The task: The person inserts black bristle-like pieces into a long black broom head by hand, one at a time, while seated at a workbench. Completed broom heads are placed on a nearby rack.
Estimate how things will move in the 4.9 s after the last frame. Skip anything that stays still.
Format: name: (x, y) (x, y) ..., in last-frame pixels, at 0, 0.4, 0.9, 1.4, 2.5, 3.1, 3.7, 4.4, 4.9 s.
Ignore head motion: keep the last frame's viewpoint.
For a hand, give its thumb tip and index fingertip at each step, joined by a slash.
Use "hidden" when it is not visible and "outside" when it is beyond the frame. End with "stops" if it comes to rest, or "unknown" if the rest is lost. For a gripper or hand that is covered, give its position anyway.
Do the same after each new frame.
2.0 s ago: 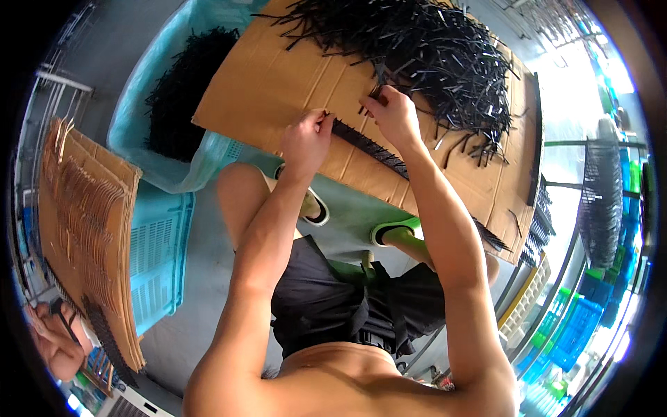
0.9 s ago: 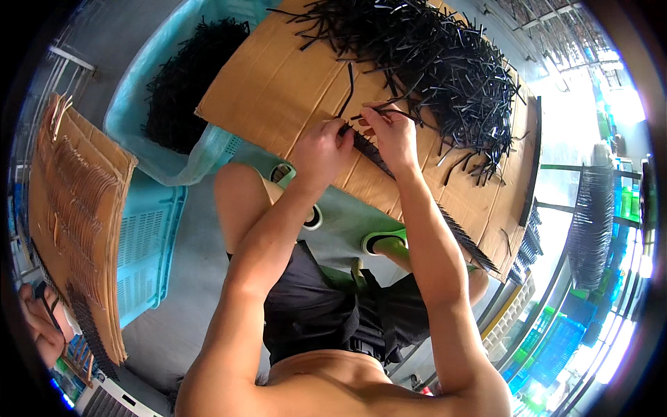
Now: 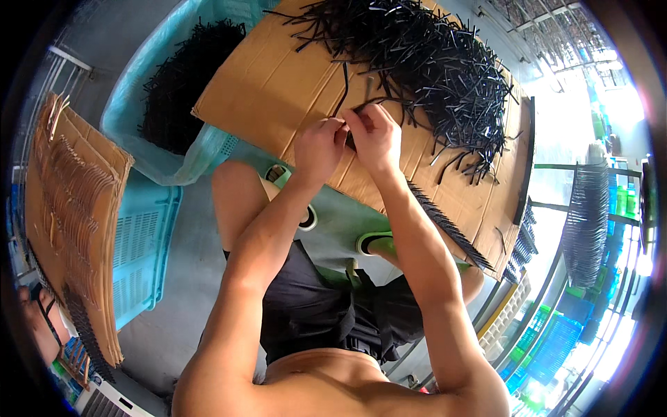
long black toothed strip (broom head): (414, 191) (414, 186) (403, 182) (404, 185) (385, 171) (394, 175) (395, 176) (376, 162) (378, 152)
thin curved black piece: (369, 102) (357, 99) (289, 93) stops
thin curved black piece: hidden hidden hidden (384, 94) (301, 100) stops
left hand: (344, 129)/(339, 128) (344, 129)/(337, 128) (350, 139)/(343, 136) (354, 137)/(349, 136) (328, 128)/(324, 129) (343, 132)/(335, 123) (342, 133)/(333, 125) (330, 121)/(324, 120) (345, 120)/(335, 118)
right hand: (347, 113)/(357, 114) (351, 114)/(350, 107) (347, 120)/(357, 127) (371, 121)/(373, 113) (400, 90)/(402, 91) (395, 116)/(380, 104) (402, 120)/(397, 111) (380, 82)/(382, 78) (373, 96)/(374, 96)

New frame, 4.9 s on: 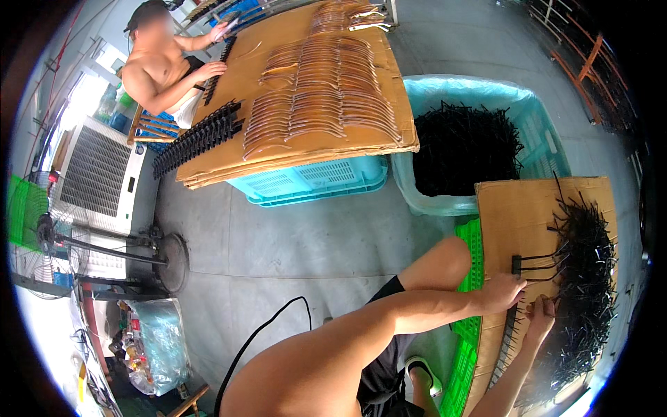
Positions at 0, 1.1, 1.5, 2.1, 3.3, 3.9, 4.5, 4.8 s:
thin curved black piece: (542, 302) (546, 297) (547, 295) (550, 285) (551, 274) stops
thin curved black piece: hidden hidden hidden hidden (546, 306) (546, 301) (547, 278) (547, 278)
right hand: (540, 298)/(540, 297) (538, 290)/(536, 290) (538, 288)/(536, 289) (533, 285)/(534, 285) (533, 303)/(535, 299) (528, 301)/(532, 297) (557, 314)/(576, 315) (558, 330)/(565, 322)

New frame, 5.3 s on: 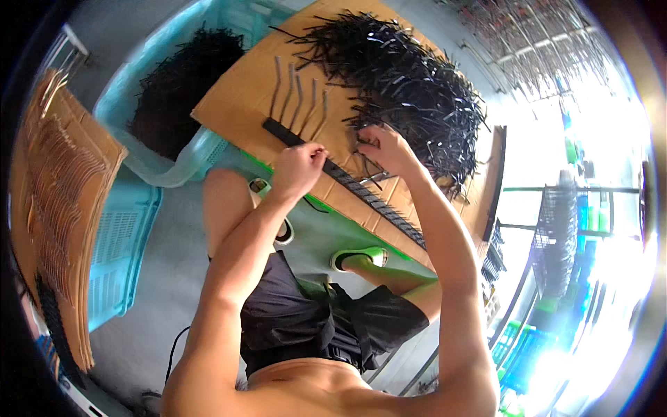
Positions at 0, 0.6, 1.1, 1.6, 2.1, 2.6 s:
long black toothed strip (broom head): (354, 186) (340, 184) stops
left hand: (324, 152)/(321, 151) (311, 150)/(306, 145) (287, 166)/(280, 161) (219, 338)/(220, 348) (264, 383)/(265, 390) (255, 360)/(258, 365)
right hand: (364, 144)/(363, 128) (362, 159)/(358, 149) (367, 160)/(373, 159) (346, 230)/(345, 222) (357, 240)/(356, 238) (360, 250)/(358, 242)

